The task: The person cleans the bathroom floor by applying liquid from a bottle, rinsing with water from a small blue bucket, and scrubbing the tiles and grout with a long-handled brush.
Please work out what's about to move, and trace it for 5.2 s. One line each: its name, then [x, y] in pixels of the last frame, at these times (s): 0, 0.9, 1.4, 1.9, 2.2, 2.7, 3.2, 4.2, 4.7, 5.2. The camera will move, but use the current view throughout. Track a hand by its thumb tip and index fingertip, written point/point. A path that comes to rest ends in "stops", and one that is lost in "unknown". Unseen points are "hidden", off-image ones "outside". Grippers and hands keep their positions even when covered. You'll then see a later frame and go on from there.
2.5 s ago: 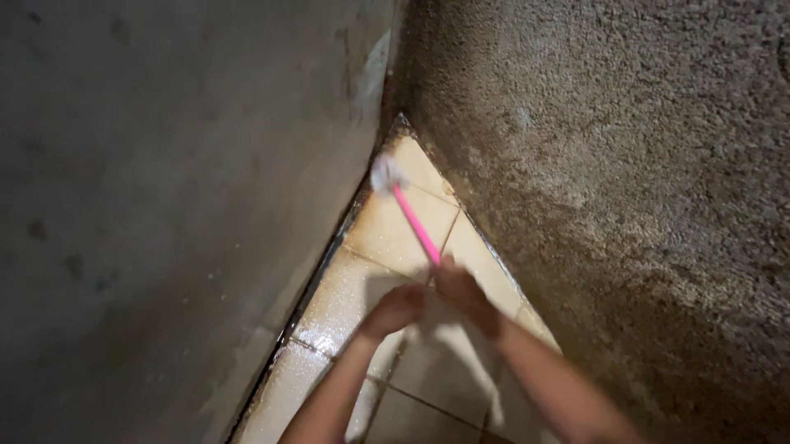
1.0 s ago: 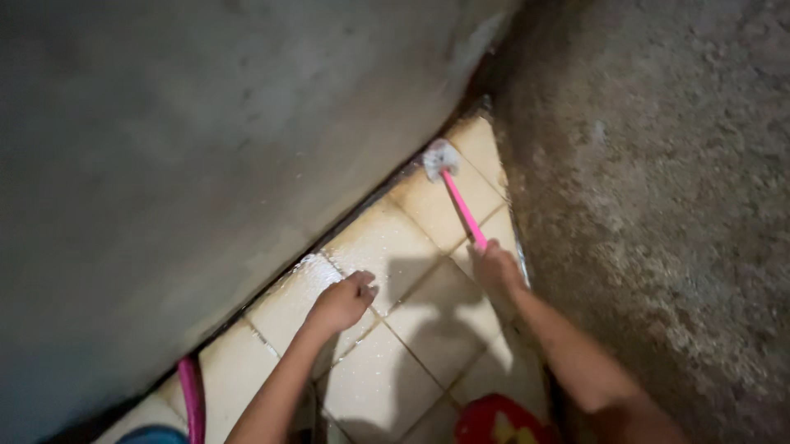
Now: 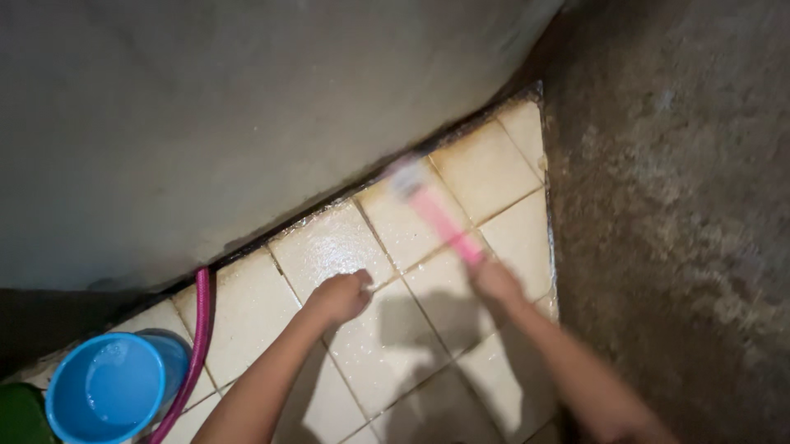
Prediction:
pink long-handled scrub brush: [442, 222] [409, 250] [331, 253] [389, 217] [365, 239] [425, 210] [465, 162] [414, 198] [335, 247] [273, 296]
left hand: [368, 294]/[368, 282] [352, 323]/[356, 312] [307, 343]/[315, 328] [315, 343]/[324, 330] [310, 338]/[323, 328] [306, 321]/[318, 319] [303, 325]/[319, 323] [293, 331]/[313, 324] [253, 326]/[272, 315] [122, 371]/[141, 362]
right hand: [472, 264]/[487, 270] [404, 285]/[397, 299] [334, 284]/[325, 290] [373, 252]/[364, 262] [366, 263]/[363, 262] [409, 237]/[407, 236] [429, 212]/[423, 215] [390, 241]/[385, 247] [320, 285]/[325, 276] [250, 348]/[266, 326]

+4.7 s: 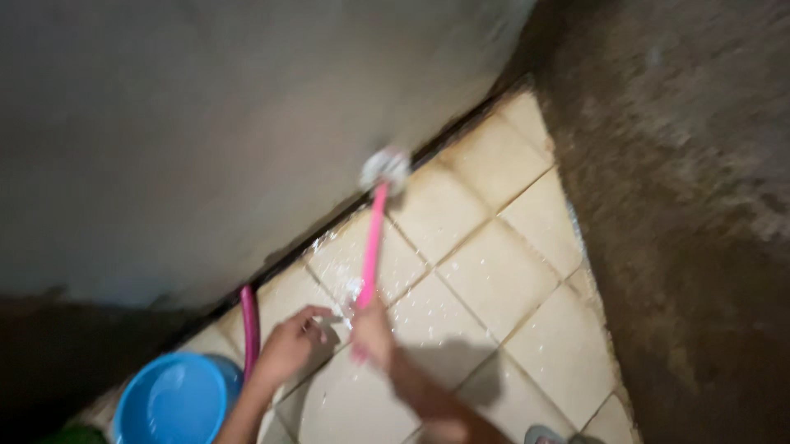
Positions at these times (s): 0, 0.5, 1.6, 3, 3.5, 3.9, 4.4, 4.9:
pink long-handled scrub brush: [373, 247] [322, 302] [372, 313] [394, 334] [289, 324] [269, 348] [308, 315] [310, 327]
left hand: [311, 329]/[326, 317] [195, 391]/[210, 381] [195, 372]/[201, 372] [222, 279]/[224, 266] [148, 356]/[150, 352] [141, 426]/[146, 401] [158, 428]/[157, 405] [171, 414]/[171, 390]
right hand: [364, 285]/[367, 276] [309, 354]/[320, 332] [355, 374]/[362, 373] [379, 379]/[379, 386] [312, 378]/[300, 396] [280, 397]/[273, 406] [307, 354]/[300, 374] [305, 379]/[306, 395]

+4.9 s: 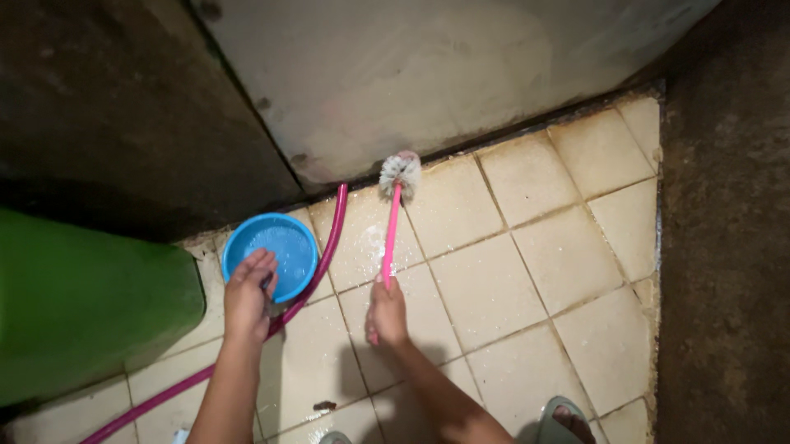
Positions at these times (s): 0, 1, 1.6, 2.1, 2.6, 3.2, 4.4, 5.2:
pink long-handled scrub brush: [390, 241] [421, 228] [527, 151] [521, 159] [481, 191] [605, 131] [392, 350] [384, 384]
left hand: [263, 267]/[264, 251] [296, 246]/[297, 231] [361, 227]/[366, 210] [396, 226]/[405, 210] [412, 209]/[416, 197] [429, 198]/[432, 185] [339, 442]/[343, 423] [264, 249]/[272, 248]
right hand: [374, 281]/[369, 296] [429, 251]/[418, 266] [484, 210]/[474, 213] [505, 187]/[494, 203] [494, 194]/[482, 201] [601, 141]/[595, 153] [355, 355]/[354, 367] [294, 243]/[283, 247]

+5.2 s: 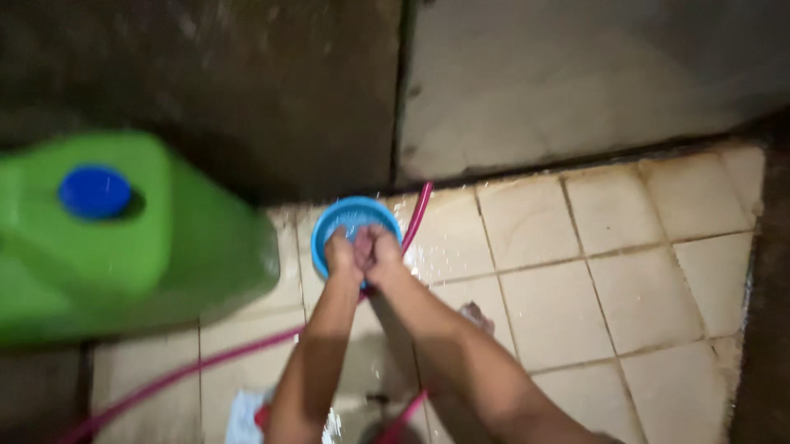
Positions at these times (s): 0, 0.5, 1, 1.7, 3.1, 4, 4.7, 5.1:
pink long-handled scrub brush: [422, 395] [422, 395] [422, 395] hidden [453, 334] [515, 219] [493, 231] [545, 202]
left hand: [342, 226]/[350, 227] [440, 154]/[446, 147] [355, 212]/[358, 206] [407, 165]/[424, 157] [485, 320]/[465, 326] [384, 254]/[389, 253] [362, 252]/[367, 251] [385, 248]/[390, 248]
right hand: [373, 226]/[362, 227] [463, 171]/[443, 166] [477, 230]/[470, 222] [462, 168]/[453, 160] [510, 350]/[493, 352] [501, 247]/[488, 261] [478, 265]/[466, 282] [530, 234]/[521, 247]

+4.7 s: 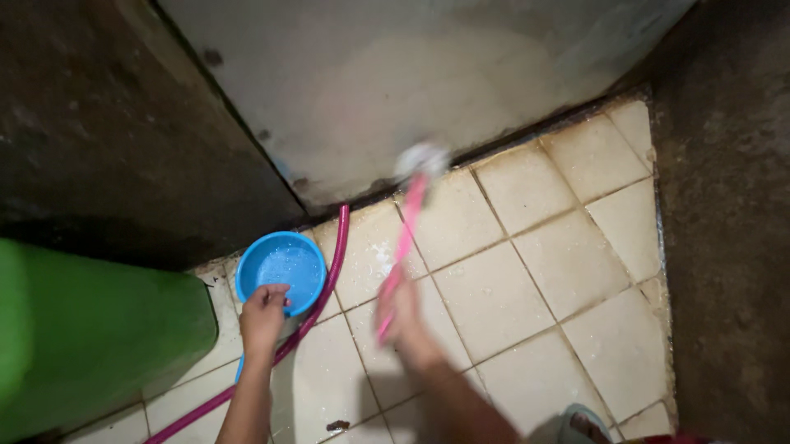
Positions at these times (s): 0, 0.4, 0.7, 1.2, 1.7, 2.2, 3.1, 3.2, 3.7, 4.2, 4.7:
pink long-handled scrub brush: [406, 234] [443, 195] [439, 198] [572, 141] [602, 138] [519, 222] [605, 197] [652, 155] [560, 205] [441, 240] [477, 214]
small blue bucket with handle: [281, 274] [281, 274] [281, 274] [281, 274] [281, 274] [281, 274] [281, 274] [281, 274] [281, 274] [283, 278] [261, 325]
left hand: [278, 293]/[285, 290] [299, 282]/[307, 280] [323, 265]/[329, 267] [398, 276]/[397, 275] [405, 281]/[400, 285] [397, 292]/[394, 287] [398, 289]/[392, 293] [398, 288]/[391, 290] [330, 299]/[328, 297] [269, 311]/[253, 320] [248, 340]/[222, 339]
right hand: [395, 272]/[386, 293] [428, 232]/[421, 247] [433, 224]/[425, 237] [547, 160]/[528, 174] [585, 162]/[578, 175] [537, 271]/[540, 273] [601, 244]/[607, 258] [624, 213]/[628, 228] [545, 255]/[551, 266] [475, 267]/[483, 268] [515, 225]/[527, 220]

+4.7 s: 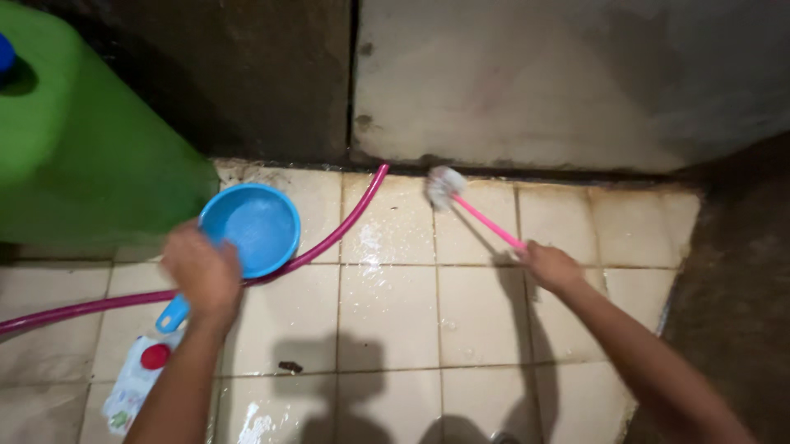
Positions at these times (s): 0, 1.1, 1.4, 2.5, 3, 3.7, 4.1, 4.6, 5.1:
pink long-handled scrub brush: [490, 224] [457, 203] [424, 199] [414, 208] [498, 281] [520, 307] [555, 319] [502, 325] [466, 289]
small blue bucket with handle: [249, 232] [234, 196] [234, 196] [234, 196] [234, 196] [249, 210] [257, 221] stops
magenta hose: [160, 296] [183, 296] [185, 283] [193, 282] [220, 281] [236, 299] [236, 299] [228, 317] [191, 332]
left hand: [230, 241]/[206, 229] [307, 207]/[305, 203] [309, 203]/[307, 195] [303, 209]/[307, 201] [310, 216]/[314, 208] [220, 242]/[223, 273] [235, 240]/[202, 229] [331, 274]/[339, 256] [293, 287]/[296, 273]
right hand: [520, 251]/[532, 253] [497, 216]/[497, 212] [468, 213]/[478, 210] [458, 221]/[470, 225] [535, 318]/[529, 316] [509, 367]/[508, 358] [548, 386]/[548, 372] [505, 387]/[507, 377] [491, 331]/[499, 335]

